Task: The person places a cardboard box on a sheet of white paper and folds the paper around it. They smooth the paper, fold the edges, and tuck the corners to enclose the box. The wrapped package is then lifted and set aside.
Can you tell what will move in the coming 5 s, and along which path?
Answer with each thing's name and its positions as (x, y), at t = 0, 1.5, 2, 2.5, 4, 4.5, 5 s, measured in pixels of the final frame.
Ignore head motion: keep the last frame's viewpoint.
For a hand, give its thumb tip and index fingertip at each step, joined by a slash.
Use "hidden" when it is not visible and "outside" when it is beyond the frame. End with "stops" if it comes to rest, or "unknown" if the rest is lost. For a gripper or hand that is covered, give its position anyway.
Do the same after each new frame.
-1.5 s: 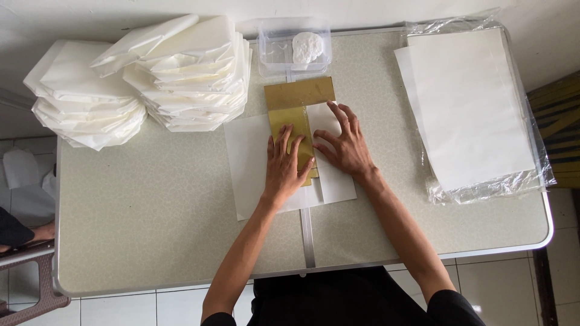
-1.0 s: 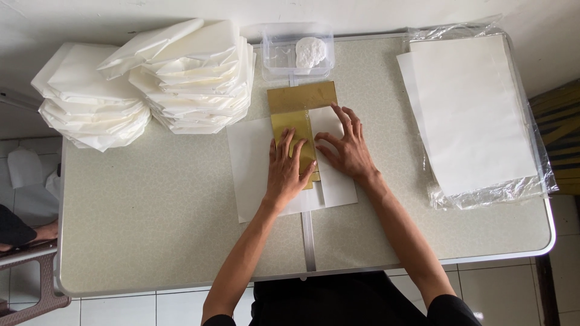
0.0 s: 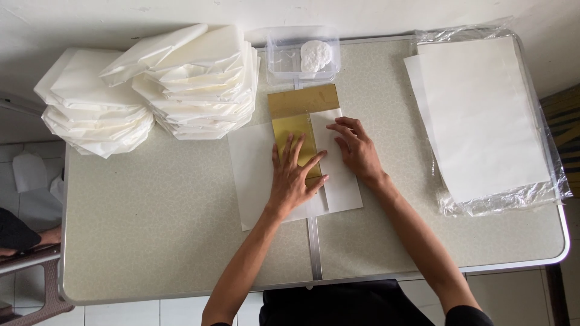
left hand: (328, 178)/(325, 154) (328, 173)/(324, 148) (329, 174)/(315, 143) (331, 174)/(311, 136) stops
right hand: (339, 138)/(329, 128) (331, 125)/(327, 106) (337, 146)/(325, 140) (336, 146)/(324, 141) (338, 151)/(321, 151) (340, 147)/(323, 153) (341, 148)/(324, 156)

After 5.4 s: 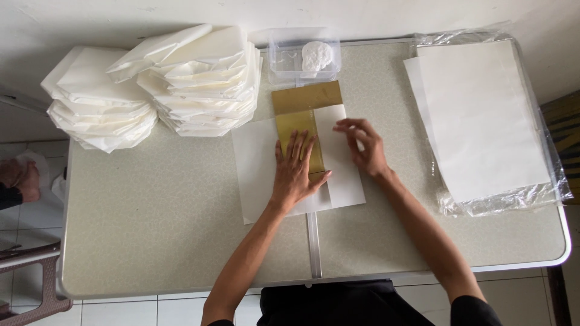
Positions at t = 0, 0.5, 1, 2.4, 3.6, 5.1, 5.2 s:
left hand: (332, 175)/(314, 137) (330, 171)/(323, 139) (329, 174)/(317, 134) (329, 173)/(316, 135) (328, 172)/(314, 135) (319, 162)/(311, 138) (314, 162)/(309, 139)
right hand: (348, 132)/(334, 128) (315, 83)/(327, 56) (332, 125)/(326, 108) (336, 152)/(324, 157) (343, 152)/(326, 165) (331, 153)/(325, 135) (331, 154)/(327, 134)

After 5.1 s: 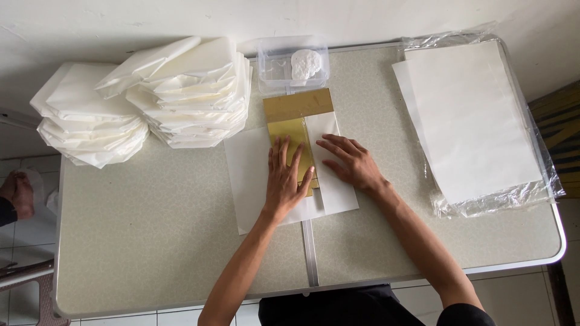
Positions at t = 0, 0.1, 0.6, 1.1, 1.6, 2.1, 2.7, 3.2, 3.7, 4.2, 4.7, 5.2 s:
right hand: (324, 159)/(317, 142) (324, 160)/(319, 140) (328, 97)/(332, 74) (307, 88)/(315, 76) (310, 84)/(312, 72) (332, 125)/(324, 106) (333, 162)/(320, 162) (331, 163)/(316, 171) (331, 163)/(319, 179) (333, 163)/(318, 175) (333, 162)/(320, 172) (340, 154)/(326, 155)

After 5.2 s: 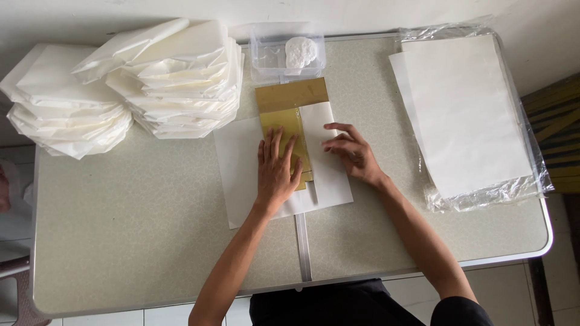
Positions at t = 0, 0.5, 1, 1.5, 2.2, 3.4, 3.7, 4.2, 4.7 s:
left hand: (300, 160)/(296, 137) (299, 159)/(296, 135) (298, 157)/(293, 133) (299, 159)/(295, 135) (303, 162)/(316, 142) (303, 163)/(313, 149) stops
right hand: (335, 147)/(321, 148) (326, 87)/(317, 68) (296, 87)/(310, 47) (339, 114)/(332, 98) (326, 187)/(321, 181) (323, 214)/(327, 211) (325, 188)/(320, 180) (323, 216)/(323, 207) (323, 209)/(317, 191)

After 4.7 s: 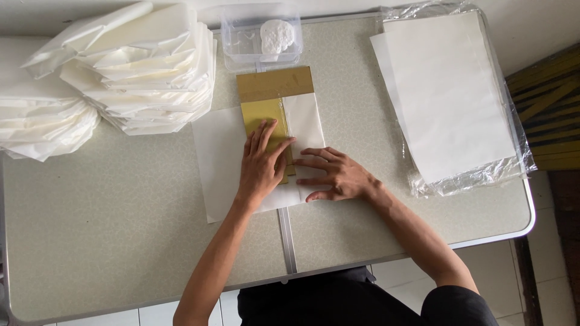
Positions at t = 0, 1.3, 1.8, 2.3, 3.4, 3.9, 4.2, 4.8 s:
white paper sheet: (263, 158) (264, 156) (272, 157) (292, 155) stops
left hand: (283, 155)/(294, 141) (221, 148)/(198, 137) (229, 156)/(207, 149) (270, 147)/(242, 106) (297, 140)/(279, 102) (297, 145)/(284, 106) (298, 147)/(283, 106) (301, 146)/(280, 103)
right hand: (304, 201)/(298, 184) (307, 178)/(297, 137) (308, 180)/(300, 131) (306, 166)/(306, 122) (306, 161)/(305, 122) stops

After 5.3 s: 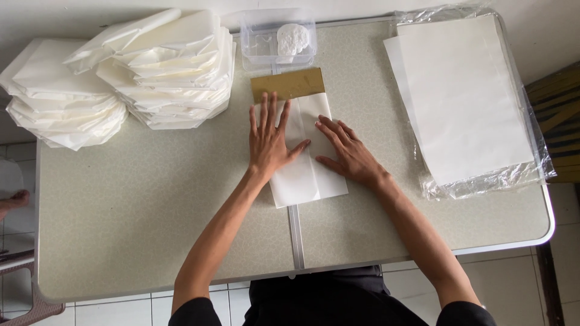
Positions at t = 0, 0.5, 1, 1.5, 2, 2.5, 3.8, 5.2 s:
left hand: (312, 143)/(288, 101) (315, 191)/(302, 138) (314, 193)/(303, 139) unknown
right hand: (316, 157)/(315, 121) (314, 160)/(312, 123) (315, 163)/(313, 125) (315, 163)/(311, 126) (314, 164)/(312, 125) (315, 163)/(313, 125) (324, 198)/(312, 128) (324, 196)/(314, 127)

